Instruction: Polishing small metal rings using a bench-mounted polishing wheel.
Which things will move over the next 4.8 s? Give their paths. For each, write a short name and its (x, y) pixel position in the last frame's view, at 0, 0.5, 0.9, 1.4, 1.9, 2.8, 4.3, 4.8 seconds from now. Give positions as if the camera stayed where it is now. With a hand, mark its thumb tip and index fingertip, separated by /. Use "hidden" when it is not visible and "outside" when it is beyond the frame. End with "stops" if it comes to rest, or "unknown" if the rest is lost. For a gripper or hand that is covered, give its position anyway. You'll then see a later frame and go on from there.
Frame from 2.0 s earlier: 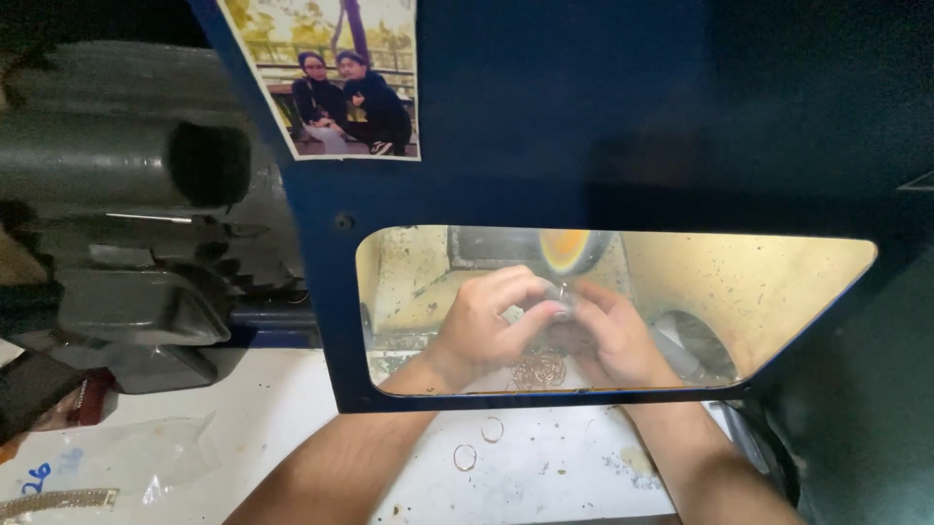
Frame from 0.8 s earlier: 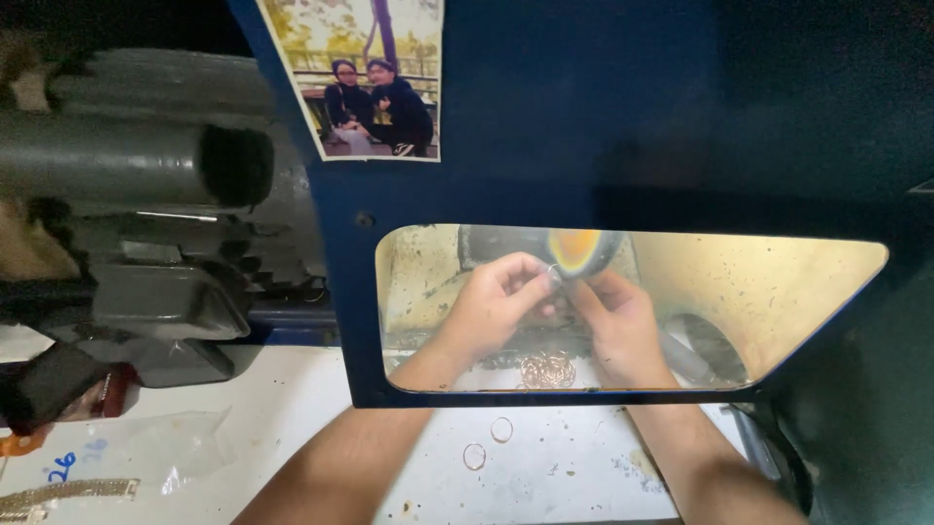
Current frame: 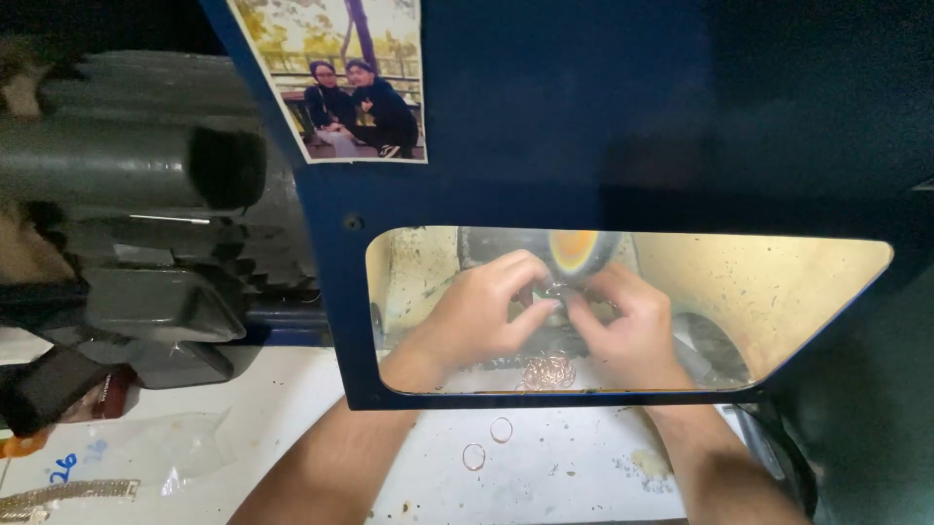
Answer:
left hand: (550, 297)/(549, 290) (547, 288)/(546, 284) (555, 278)/(557, 281) (552, 281)/(555, 280) (546, 284)/(546, 292) (552, 284)/(553, 295) stops

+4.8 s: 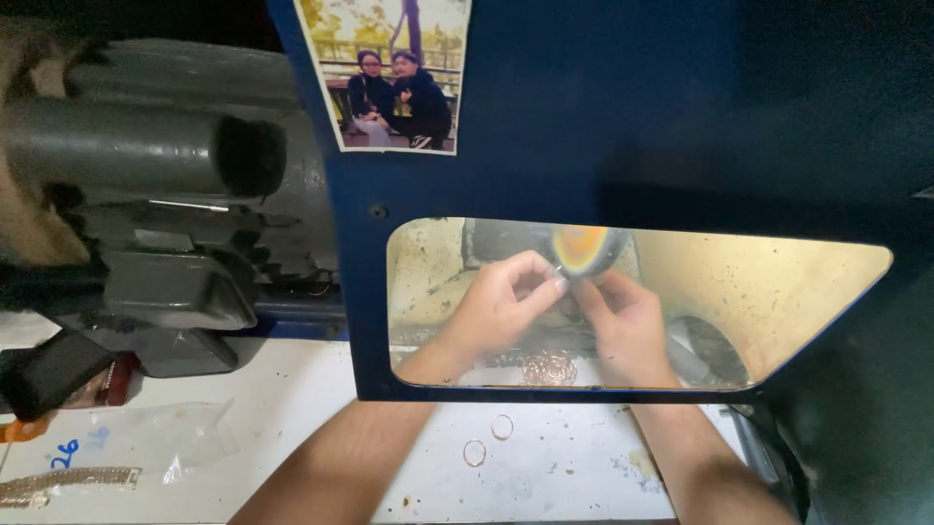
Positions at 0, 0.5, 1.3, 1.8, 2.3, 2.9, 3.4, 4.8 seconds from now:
small metal ring: (565, 274) (562, 271) (562, 282) (567, 275) (569, 280) (566, 283) (567, 280) (567, 294)
right hand: (575, 284)/(569, 280) (570, 283)/(563, 281) (569, 288)/(570, 275) (567, 280)/(556, 269) (566, 285)/(556, 276) (567, 294)/(562, 279) (573, 290)/(568, 283) (568, 308)/(572, 288)

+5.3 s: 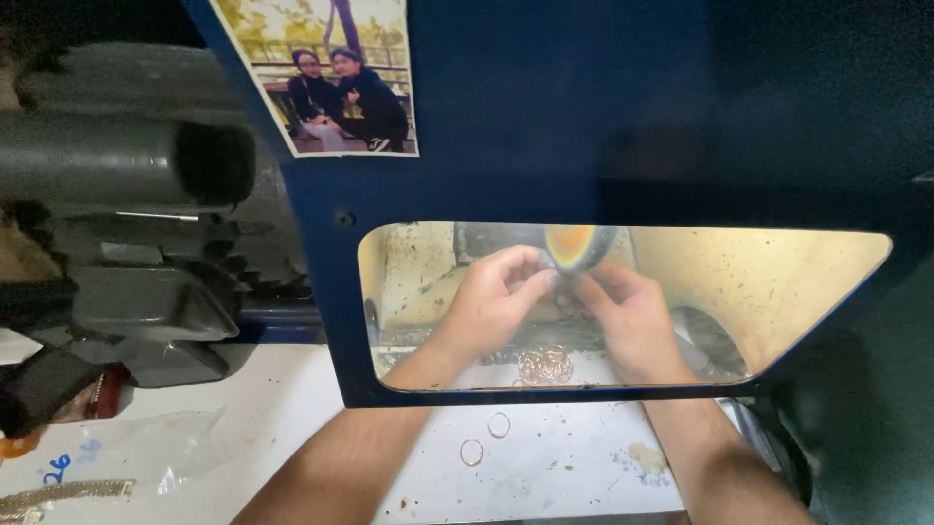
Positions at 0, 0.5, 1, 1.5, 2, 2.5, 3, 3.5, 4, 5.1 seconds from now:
small metal ring: (562, 274) (557, 279) (554, 269) (553, 267) (572, 303) (564, 294) (561, 287) (559, 277) stops
left hand: (558, 273)/(562, 269) (546, 278)/(549, 276) (548, 271)/(546, 274) (544, 271)/(550, 273) (560, 301)/(563, 290) (552, 291)/(552, 287) (552, 284)/(558, 280) (563, 270)/(567, 277) stops
right hand: (569, 278)/(564, 270) (556, 287)/(557, 278) (554, 275)/(550, 266) (561, 272)/(558, 272) (577, 305)/(578, 298) (564, 296)/(576, 297) (553, 295)/(567, 286) (556, 285)/(570, 284) (558, 282)/(565, 275) (551, 285)/(567, 277)

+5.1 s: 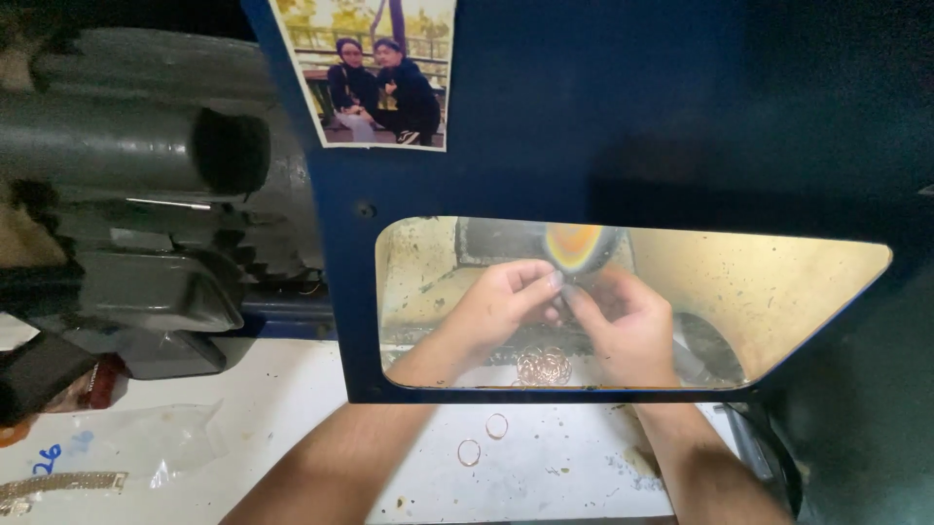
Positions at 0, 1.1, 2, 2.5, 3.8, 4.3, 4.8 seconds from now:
small metal ring: (562, 280) (562, 282) (565, 282) (574, 296) (565, 283) (568, 284) (572, 287)
right hand: (556, 289)/(572, 281) (567, 285)/(576, 280) (567, 291)/(579, 288) (571, 309)/(579, 301) (571, 292)/(577, 287) (571, 294)/(581, 286) (570, 300)/(577, 291)

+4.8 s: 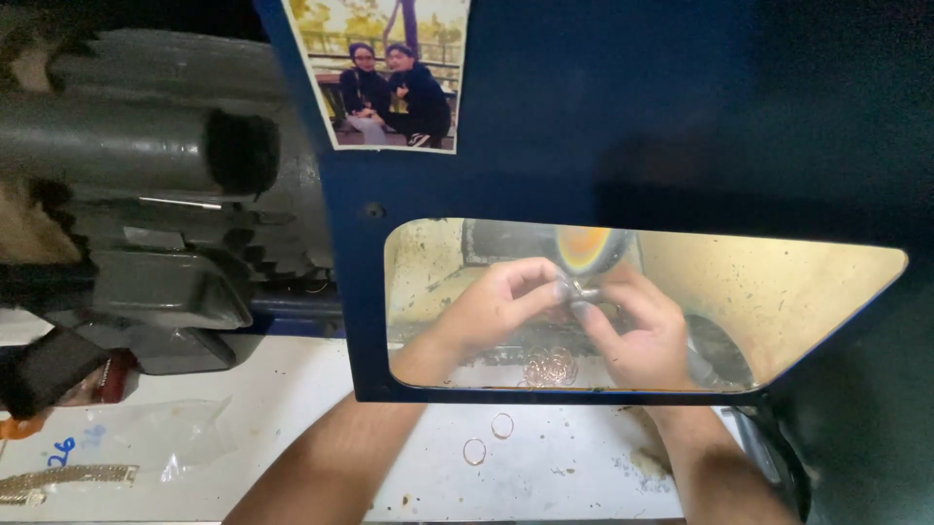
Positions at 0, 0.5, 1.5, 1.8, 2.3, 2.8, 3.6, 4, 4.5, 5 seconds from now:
small metal ring: (576, 289) (565, 273) (571, 303) (565, 301) (561, 311) (562, 350) hidden hidden hidden hidden
small metal ring: (502, 424) (502, 424) (502, 424) (502, 424) (502, 424) (502, 424) (502, 424) (502, 424) (493, 418) (569, 313)
left hand: (572, 283)/(573, 296) (558, 276)/(565, 275) (565, 314)/(564, 304) (555, 304)/(556, 297) (550, 307)/(555, 299) (531, 283)/(538, 278) (529, 283)/(539, 279) (529, 284)/(537, 279) (527, 283)/(539, 278) (546, 278)/(548, 265)
right hand: (574, 301)/(581, 293) (575, 281)/(566, 275) (569, 309)/(566, 300) (571, 305)/(572, 298) (571, 315)/(568, 305) (565, 353)/(551, 343) (522, 417)/(529, 397) (529, 411)/(534, 391) (497, 423)/(502, 398) (572, 316)/(568, 311)

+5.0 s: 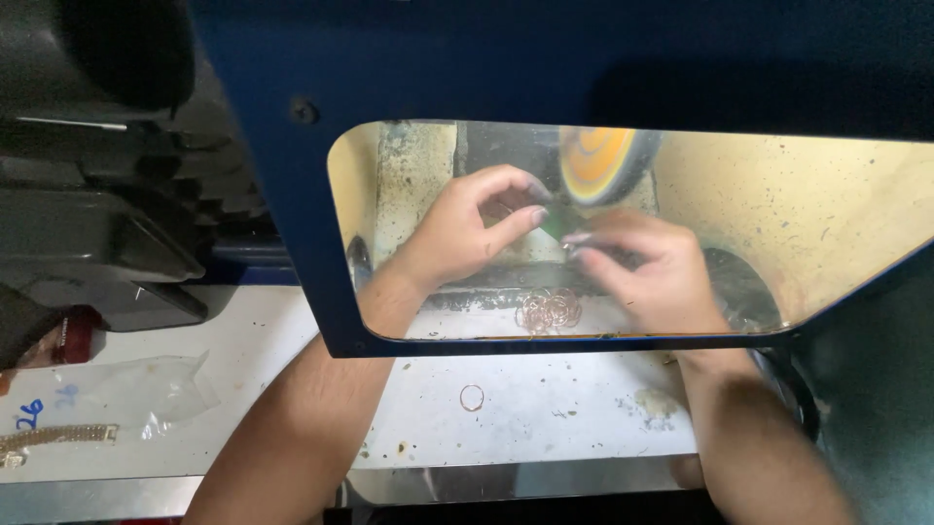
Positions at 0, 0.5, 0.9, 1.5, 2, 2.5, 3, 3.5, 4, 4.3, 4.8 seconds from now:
small metal ring: (571, 248) (571, 234) (565, 225) (567, 215) (568, 206) (572, 212) (585, 220) (580, 224) (580, 215) (570, 216) (565, 218)
left hand: (545, 209)/(547, 194) (558, 235)/(563, 234) (553, 222)/(559, 223) (565, 226)/(559, 224) (564, 212)/(561, 215) (571, 218)/(562, 219) (581, 236)/(574, 233) (571, 239)/(569, 227) (241, 347)/(221, 337) (152, 283)/outside (146, 287)/outside
right hand: (574, 251)/(570, 246) (570, 235)/(570, 214) (570, 240)/(573, 223) (577, 225)/(553, 231) (571, 225)/(556, 229) (577, 229)/(564, 228) (585, 225)/(574, 233) (582, 225)/(577, 234) (590, 213)/(576, 219) (582, 222)/(565, 217) (575, 223)/(559, 219)

